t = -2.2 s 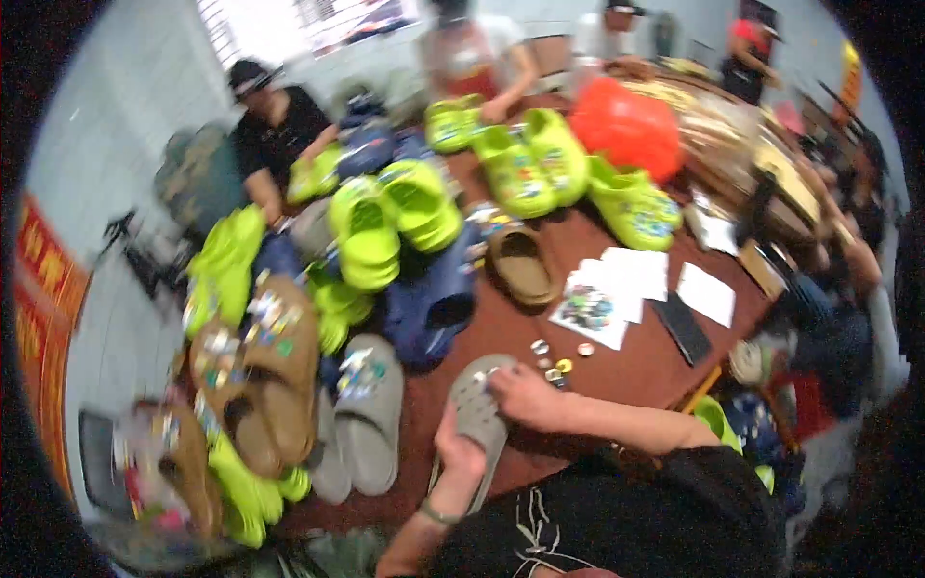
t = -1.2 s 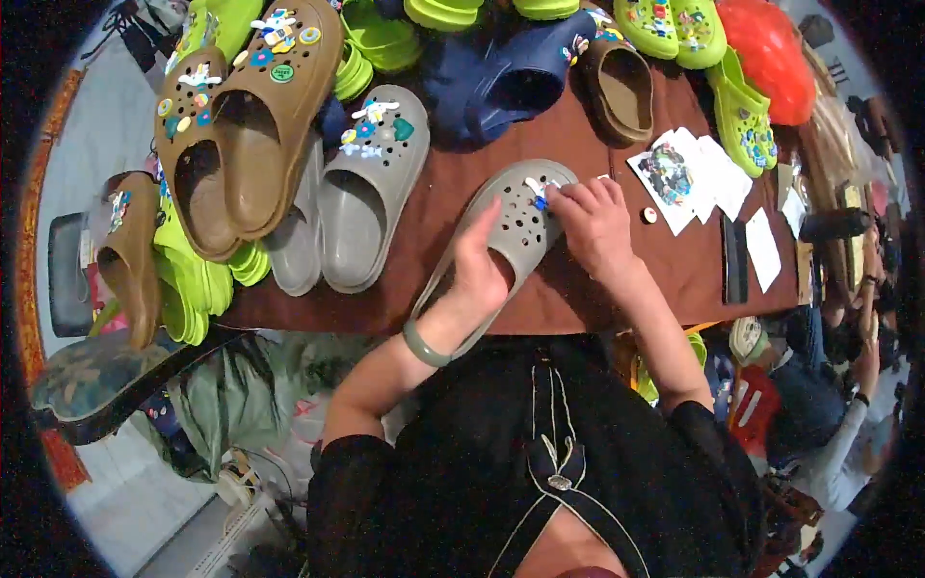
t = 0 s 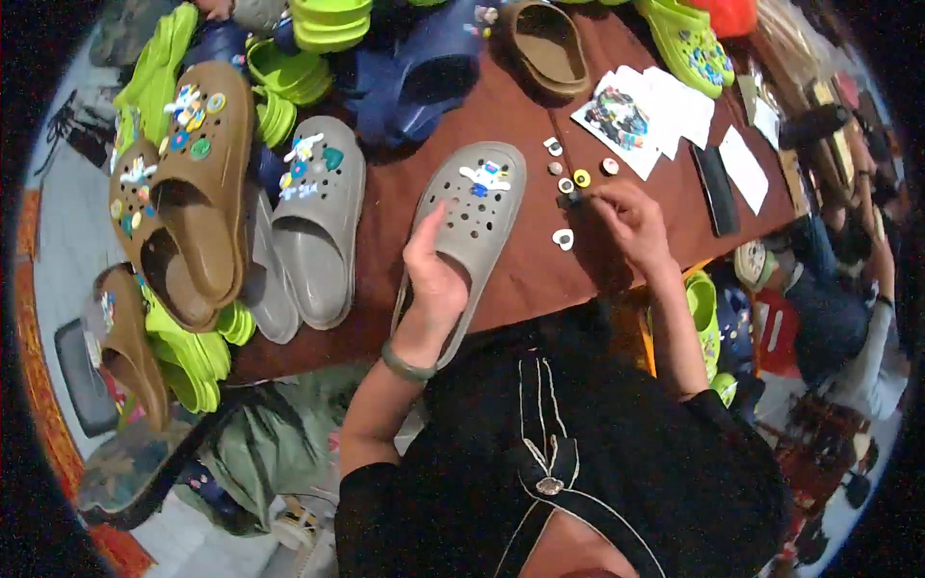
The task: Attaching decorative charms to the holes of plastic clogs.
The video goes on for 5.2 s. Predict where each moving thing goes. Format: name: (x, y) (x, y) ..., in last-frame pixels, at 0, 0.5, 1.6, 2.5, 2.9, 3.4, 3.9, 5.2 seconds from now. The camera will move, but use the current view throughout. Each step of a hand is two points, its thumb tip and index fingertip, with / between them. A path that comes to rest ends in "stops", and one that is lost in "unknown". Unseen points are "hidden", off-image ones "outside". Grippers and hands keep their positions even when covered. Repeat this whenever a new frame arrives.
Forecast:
grey plastic clog: (460, 243) (462, 242) (436, 253) (458, 230) (455, 242) (456, 243) (448, 247) (455, 236)
red heart charm: (564, 238) (561, 236) (437, 199) (450, 194) stops
bright yellow round charm: (581, 178) (581, 178) (581, 178) (581, 178) (581, 178) (551, 197) (476, 221) (476, 214)
left hand: (432, 205)/(454, 187) (428, 217)/(460, 203) (474, 249)/(480, 233) (457, 255)/(468, 235) (451, 265)/(446, 232) (464, 252)/(469, 213) (452, 263)/(478, 249) (472, 250)/(468, 218)
right hand: (597, 203)/(593, 189) (559, 244)/(562, 225) (473, 206)/(456, 199) (502, 234)/(489, 210) (596, 186)/(594, 166) (558, 203)/(553, 188) (483, 214)/(476, 203) (503, 243)/(480, 219)

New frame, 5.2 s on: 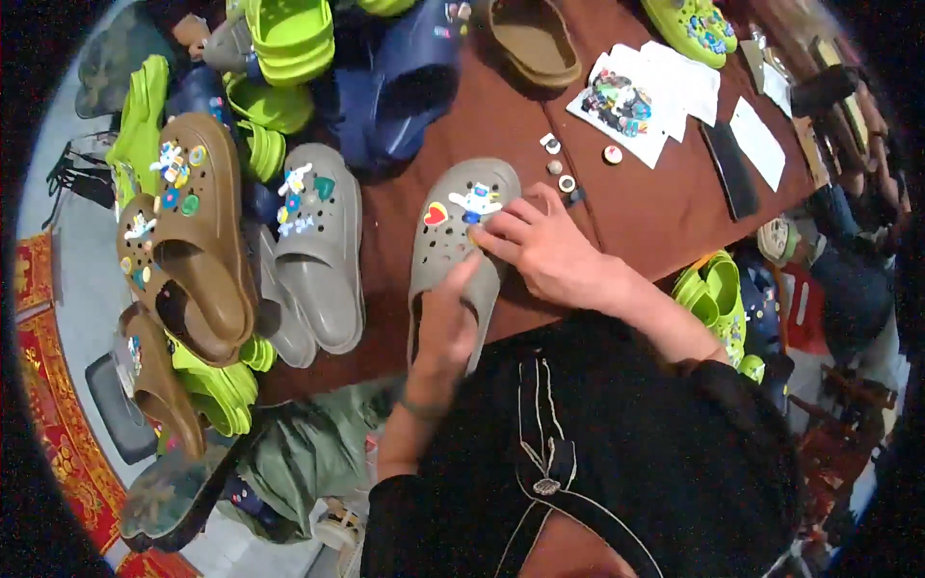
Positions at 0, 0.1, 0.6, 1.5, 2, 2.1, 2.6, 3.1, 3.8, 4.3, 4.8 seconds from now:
grey plastic clog: (457, 257) (456, 259) (439, 282) (440, 286) (457, 270) (456, 272) (457, 268) (444, 278) (451, 271) (457, 266) (459, 266)
bright yellow round charm: (474, 236) (479, 241) (493, 252) stops
white and pink round charm: (611, 155) (611, 155) (611, 155) (611, 155) (611, 155) (611, 155) (547, 185) (451, 235) (456, 258) (461, 251) (469, 260)
left hand: (475, 271)/(469, 236) (470, 268)/(474, 245) (471, 292)/(472, 263) (460, 282)/(454, 253) (446, 273)/(448, 250) (448, 275)/(451, 252) (424, 250)/(449, 229) (435, 255)/(454, 241) (438, 254)/(463, 248) (447, 264)/(449, 247) (456, 265)/(458, 245)
right hand: (508, 257)/(482, 236) (500, 259)/(484, 241) (489, 259)/(461, 197) (479, 257)/(450, 197) (581, 213)/(590, 200) (612, 189)/(616, 175) (580, 194)/(576, 180) (476, 236)/(466, 225) (512, 274)/(482, 254) (497, 279)/(490, 264) (576, 183)/(577, 161)

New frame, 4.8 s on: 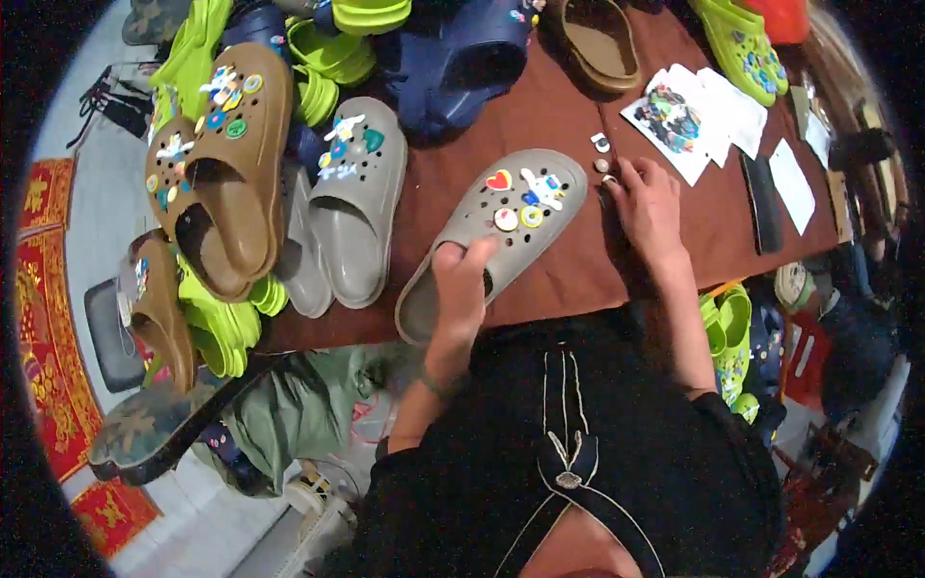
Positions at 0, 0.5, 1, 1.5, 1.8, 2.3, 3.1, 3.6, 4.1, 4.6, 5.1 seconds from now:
pale yellow round charm: (608, 181) (606, 184) (611, 166) (501, 224) (497, 222) (478, 202) stops
beige dome charm: (601, 165) (601, 165) (601, 165) (601, 165) (601, 165) (601, 165) (601, 165) (601, 165) (594, 167) (554, 226) (526, 234)
left hand: (489, 236)/(493, 218) (497, 241)/(504, 224) (530, 271)/(528, 249) (531, 274)/(528, 244) (528, 275)/(521, 237) (493, 241)/(492, 208) (489, 247)/(487, 212) (476, 238)/(476, 216) (487, 246)/(490, 208) (479, 225)/(492, 213) (484, 222)/(500, 212)
right hand: (616, 181)/(620, 161) (609, 191)/(610, 178) (616, 175)/(614, 164) (534, 238)/(512, 220) (519, 247)/(508, 225) (489, 220)/(485, 205) (488, 224)/(484, 212) (561, 212)/(567, 205) (596, 172)/(597, 157) (560, 234)/(560, 219) (534, 244)/(531, 227)

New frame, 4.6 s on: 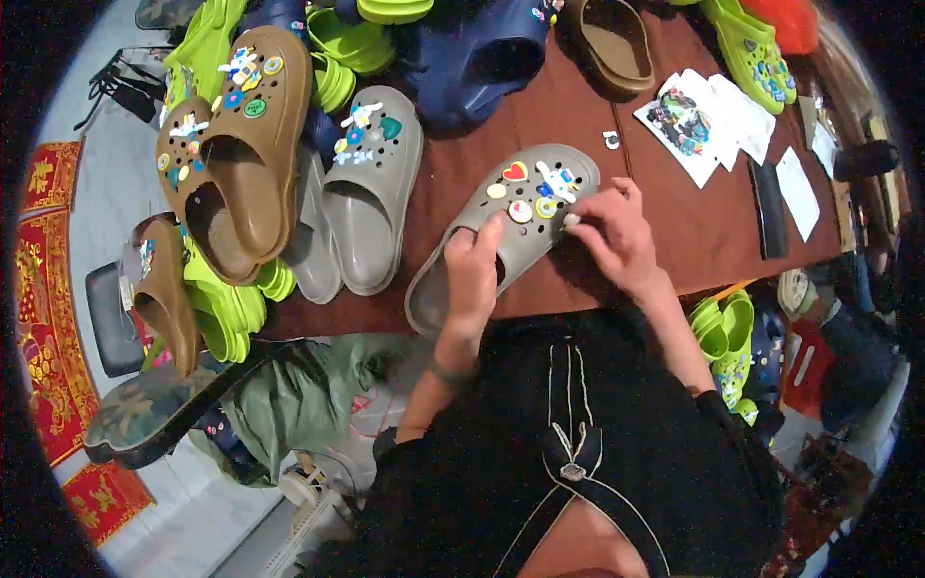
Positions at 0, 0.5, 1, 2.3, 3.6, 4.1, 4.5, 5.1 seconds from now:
beige dome charm: (571, 220) (543, 226) (543, 229) hidden (523, 228) (527, 227) (526, 228) hidden
left hand: (497, 215)/(509, 204) (502, 212)/(517, 204) (499, 214)/(517, 208) (514, 207)/(529, 231) (498, 213)/(510, 246) (507, 226)/(511, 242) (524, 233)/(522, 214) (520, 231)/(512, 211)
right hand: (576, 228)/(577, 214) (550, 237)/(548, 220) (566, 269)/(548, 228) (578, 244)/(556, 218) (549, 244)/(530, 220) (547, 276)/(542, 249) (563, 252)/(534, 235) (539, 220)/(526, 203)

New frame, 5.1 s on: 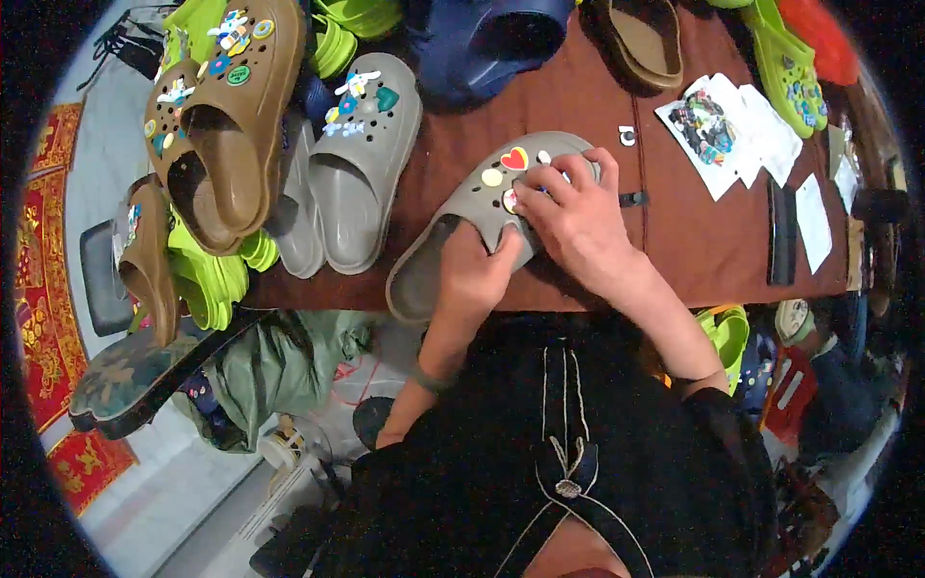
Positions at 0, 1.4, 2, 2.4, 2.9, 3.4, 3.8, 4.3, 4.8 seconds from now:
black rectangular lettered charm: (632, 199) (554, 214) (491, 208) (494, 214) (492, 211) (475, 191) stops
left hand: (514, 223)/(509, 200) (513, 226)/(507, 196) (537, 266)/(528, 233) (538, 269)/(521, 225) (528, 265)/(515, 241) (503, 224)/(503, 222) (499, 218)/(502, 205) (497, 222)/(501, 209) (491, 224)/(503, 211)
right hand: (537, 213)/(524, 193) (566, 228)/(566, 208) (535, 225)/(504, 204) (533, 252)/(517, 229) (529, 257)/(526, 245) (520, 217)/(491, 195) (519, 204)/(497, 176) (518, 209)/(495, 195) (544, 190)/(527, 170)

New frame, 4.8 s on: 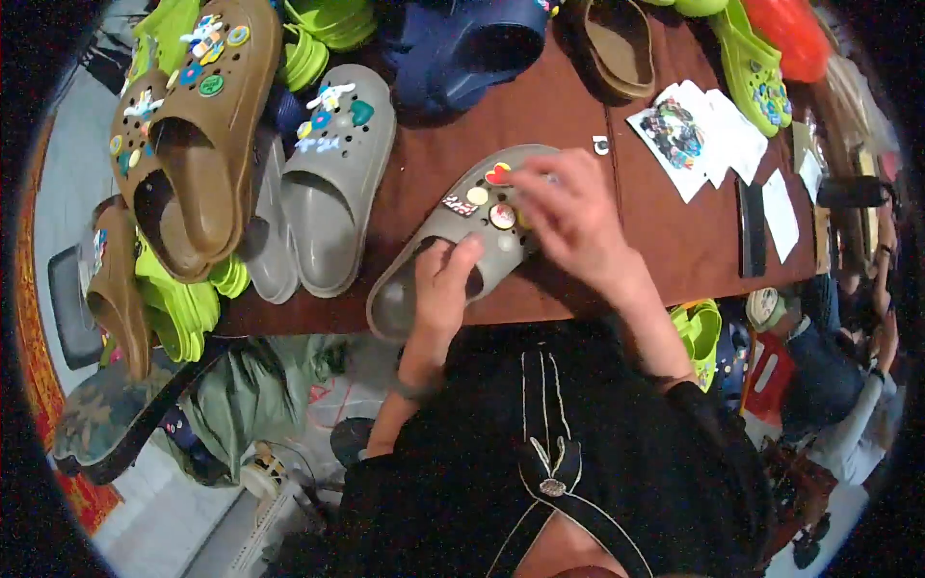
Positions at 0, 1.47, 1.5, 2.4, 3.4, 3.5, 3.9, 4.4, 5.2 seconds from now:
grey plastic clog: (470, 234) (485, 230) (485, 229) (484, 231) (484, 232) (484, 231) (482, 232) (476, 230) (493, 236)
white number five charm: (601, 144) (606, 158) (607, 158) (566, 220) (522, 236) (522, 237) (515, 236) (511, 232) (530, 229)
left hand: (475, 238)/(485, 224) (498, 249)/(503, 219) (498, 249)/(503, 219) (504, 252)/(511, 220) (495, 251)/(503, 222) (495, 253)/(504, 224) (492, 256)/(501, 230) (483, 246)/(488, 226) (509, 258)/(514, 245)
right hand: (529, 202)/(513, 182) (609, 167)/(610, 149) (610, 168)/(611, 150) (569, 234)/(568, 210) (544, 265)/(526, 242) (545, 266)/(526, 241) (532, 274)/(519, 237) (522, 270)/(513, 236) (546, 256)/(555, 208)

